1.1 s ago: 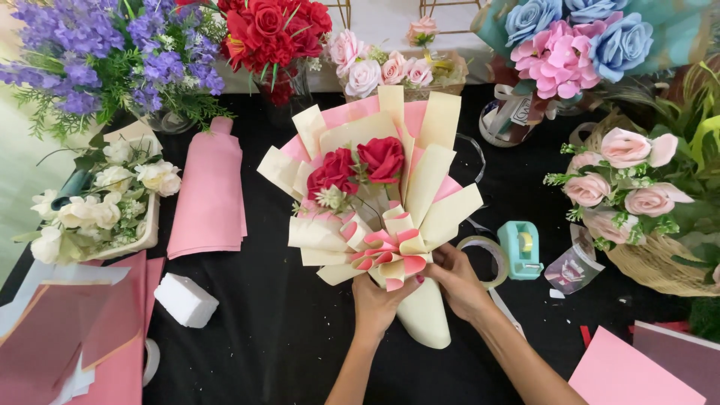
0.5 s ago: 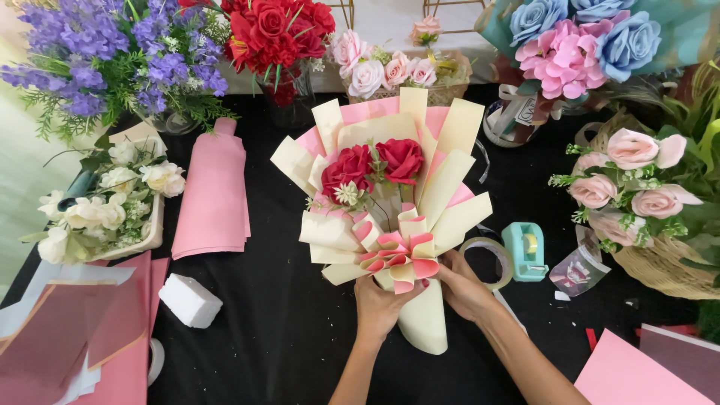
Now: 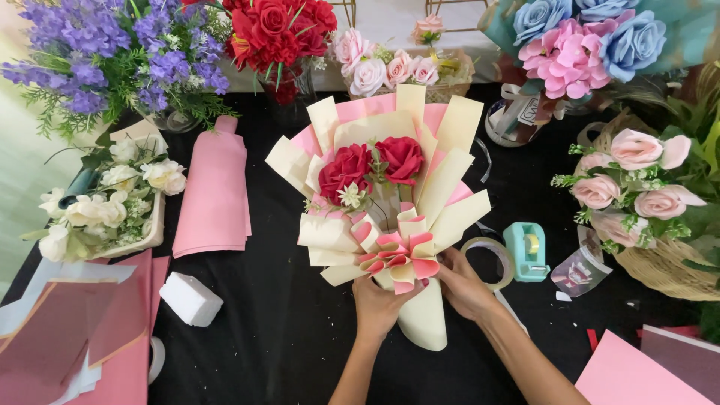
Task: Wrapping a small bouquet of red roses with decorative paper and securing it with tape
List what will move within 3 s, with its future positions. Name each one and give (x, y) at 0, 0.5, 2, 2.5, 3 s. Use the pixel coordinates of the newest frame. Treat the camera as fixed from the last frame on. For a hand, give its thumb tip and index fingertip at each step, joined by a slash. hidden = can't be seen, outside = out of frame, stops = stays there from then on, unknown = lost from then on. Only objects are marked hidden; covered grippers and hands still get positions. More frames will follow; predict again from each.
red rose bouquet in cream and pink paper: (388, 217) (390, 223) (382, 214) (378, 217) (365, 229)
left hand: (425, 279)/(407, 263) (424, 276)/(395, 248) (428, 286)/(411, 262) (421, 278)/(398, 255) (385, 281)/(380, 259)
right hand: (422, 264)/(416, 245) (435, 274)/(423, 256) (538, 249)/(539, 256) (545, 251)/(550, 261) (539, 274)/(539, 274)

